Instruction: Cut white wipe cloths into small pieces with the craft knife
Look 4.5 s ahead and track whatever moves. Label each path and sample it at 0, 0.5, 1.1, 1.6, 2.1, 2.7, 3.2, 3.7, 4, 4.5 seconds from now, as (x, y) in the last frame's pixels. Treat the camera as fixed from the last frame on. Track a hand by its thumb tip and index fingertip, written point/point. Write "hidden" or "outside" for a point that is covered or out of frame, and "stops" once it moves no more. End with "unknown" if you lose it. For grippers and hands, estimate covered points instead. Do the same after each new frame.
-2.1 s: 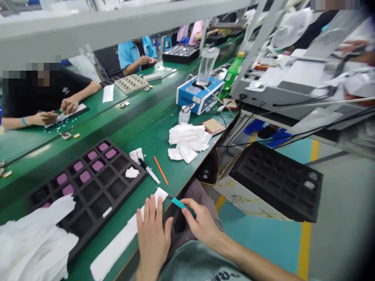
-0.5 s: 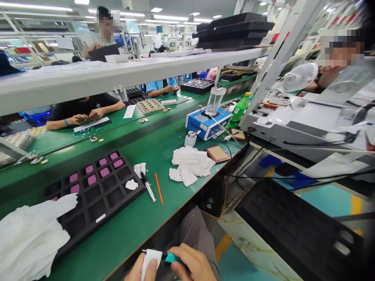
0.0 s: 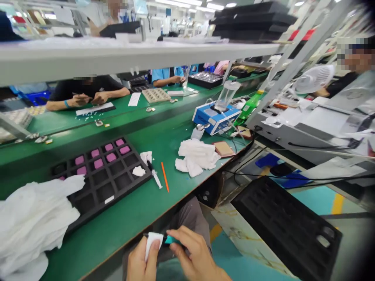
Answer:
teal craft knife: (168, 240) (177, 255) (186, 259) (184, 256) (193, 255) (177, 218) (190, 168) (189, 184) (170, 191) (181, 184)
white wipe cloth: (154, 244) (159, 269) (164, 269) (168, 264) (171, 263) (161, 233) (155, 204) (152, 206) (145, 208) (146, 212)
left hand: (159, 236)/(158, 252) (167, 263)/(160, 280) (176, 264)/outside (179, 267)/outside (180, 264)/outside (170, 229)/(168, 241) (139, 225)/(140, 213) (134, 215)/(132, 210) (131, 215)/(127, 205) (124, 225)/(123, 214)
right hand: (174, 240)/(167, 230) (181, 259)/(173, 251) (189, 260)/(181, 250) (192, 261)/(184, 251) (195, 258)/(187, 247) (164, 228)/(168, 232) (184, 171)/(189, 179) (182, 190)/(184, 181) (168, 197)/(167, 194) (183, 194)/(181, 192)

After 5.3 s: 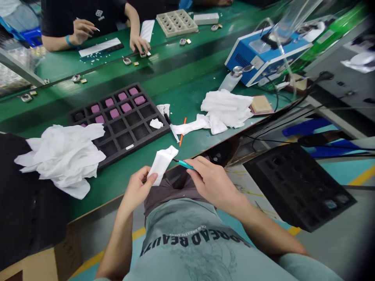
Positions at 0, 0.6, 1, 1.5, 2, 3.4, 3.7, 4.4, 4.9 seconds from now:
teal craft knife: (184, 164) (178, 155) (188, 168) (190, 190) (194, 201) (193, 199) (191, 197) (207, 171) (194, 110)
white wipe cloth: (161, 164) (154, 160) (169, 174) (174, 194) (177, 205) (182, 202) (181, 199) (180, 199) (148, 175)
left hand: (158, 173)/(157, 178) (159, 162)/(157, 138) (176, 169)/(175, 175) (181, 191)/(172, 204) (186, 206)/(170, 218) (192, 208)/(176, 216) (193, 208)/(176, 215) (190, 199)/(175, 207) (141, 161)/(148, 158)
right hand: (191, 170)/(182, 165) (188, 161)/(178, 156) (191, 172)/(186, 166) (194, 193)/(190, 189) (197, 202)/(191, 197) (202, 202)/(195, 197) (200, 202)/(194, 197) (213, 175)/(205, 170) (193, 119)/(190, 112)

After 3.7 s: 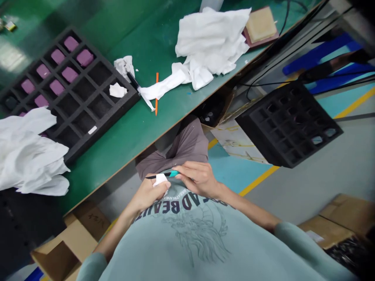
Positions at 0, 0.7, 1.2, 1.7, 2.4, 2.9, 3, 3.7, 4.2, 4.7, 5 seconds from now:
teal craft knife: (173, 174) (185, 145) (158, 69) (168, 83) stops
white wipe cloth: (161, 180) (159, 181) (110, 169) (103, 165) (99, 154) (97, 154) (108, 151) (114, 150) (112, 152) (122, 152) (100, 158)
white wipe cloth strip: hidden hidden hidden (126, 139) (103, 150) (110, 143) (120, 150) (126, 147) (128, 151) (131, 153) (118, 155)
left hand: (173, 187)/(158, 196) (167, 180)/(158, 188) (89, 158)/(108, 149) (88, 147)/(106, 137) (108, 141)/(118, 142) (109, 140)/(114, 142) (125, 139)/(124, 146) (125, 139)/(128, 142) (121, 140)/(128, 145) (132, 141)/(137, 149) (110, 147)/(120, 152)
right hand: (182, 177)/(176, 173) (192, 147)/(185, 144) (158, 81)/(153, 70) (121, 125)/(131, 125) (124, 136)/(127, 127) (140, 124)/(141, 115) (132, 133)/(133, 130) (130, 140)/(130, 149) (130, 134)/(134, 142) (128, 132)/(131, 140) (123, 119)/(132, 132)

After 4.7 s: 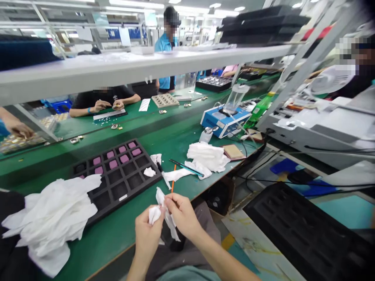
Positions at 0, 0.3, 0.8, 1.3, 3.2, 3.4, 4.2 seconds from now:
white wipe cloth: (154, 215) (138, 216) (144, 224) (99, 245) hidden (151, 214) (161, 216)
white wipe cloth strip: (168, 215) (161, 214) (156, 230) (146, 217) (175, 195) stops
left hand: (165, 207)/(164, 215) (151, 207)/(151, 215) (153, 214)/(153, 231) (107, 224)/(105, 228) unknown
right hand: (165, 199)/(163, 206) (166, 190)/(165, 200) (155, 205)/(160, 214) (181, 180)/(182, 188) unknown

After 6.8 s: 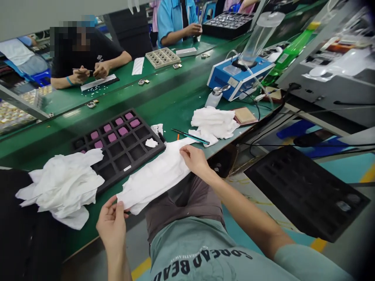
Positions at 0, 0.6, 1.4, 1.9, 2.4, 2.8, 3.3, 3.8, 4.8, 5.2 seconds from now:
white wipe cloth: (154, 178) (150, 177) (159, 178) (155, 183) (151, 182) (152, 180) (136, 194) stops
white wipe cloth strip: (187, 141) (187, 141) (187, 141) (187, 141) (187, 141) (175, 143) (180, 113) (172, 158) (161, 146) (161, 155)
left hand: (124, 200)/(116, 196) (110, 193)/(101, 188) (129, 193)/(125, 189) (117, 191)/(118, 192) (126, 191)/(125, 191) (126, 188)/(126, 186) (179, 161)/(177, 153) (170, 146)/(178, 143) (166, 148)/(165, 140) (147, 151)/(139, 139)
right hand: (182, 152)/(180, 153) (181, 149)/(176, 147) (185, 159)/(183, 156) (172, 174)/(167, 165) (169, 170)/(163, 164) (186, 139)/(184, 143) (190, 106)/(187, 108) (166, 144)/(171, 145) (170, 149)/(168, 152) (182, 130)/(181, 134)

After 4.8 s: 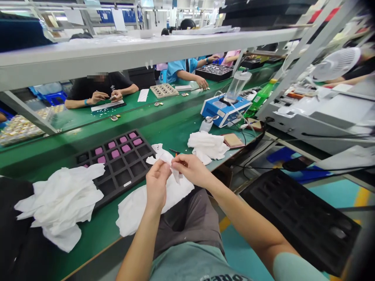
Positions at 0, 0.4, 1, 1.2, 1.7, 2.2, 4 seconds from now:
white wipe cloth: (138, 207) (138, 207) (138, 207) (138, 207) (162, 191) (158, 187) (194, 171)
white wipe cloth strip: (167, 160) (165, 168) (155, 193) (158, 193) (159, 190) (155, 184) (190, 170)
white wipe cloth strip: hidden hidden hidden hidden (160, 198) (156, 191) hidden
left hand: (170, 163)/(168, 157) (153, 165)/(146, 155) (126, 211)/(116, 204) (126, 214)/(113, 207) (139, 227)/(143, 215) (117, 199)/(117, 198) unknown
right hand: (172, 165)/(171, 167) (183, 149)/(182, 153) (185, 173)/(183, 172) (187, 173)/(186, 168) (194, 188)/(186, 189) (188, 161)/(183, 163) (168, 187)/(163, 180)

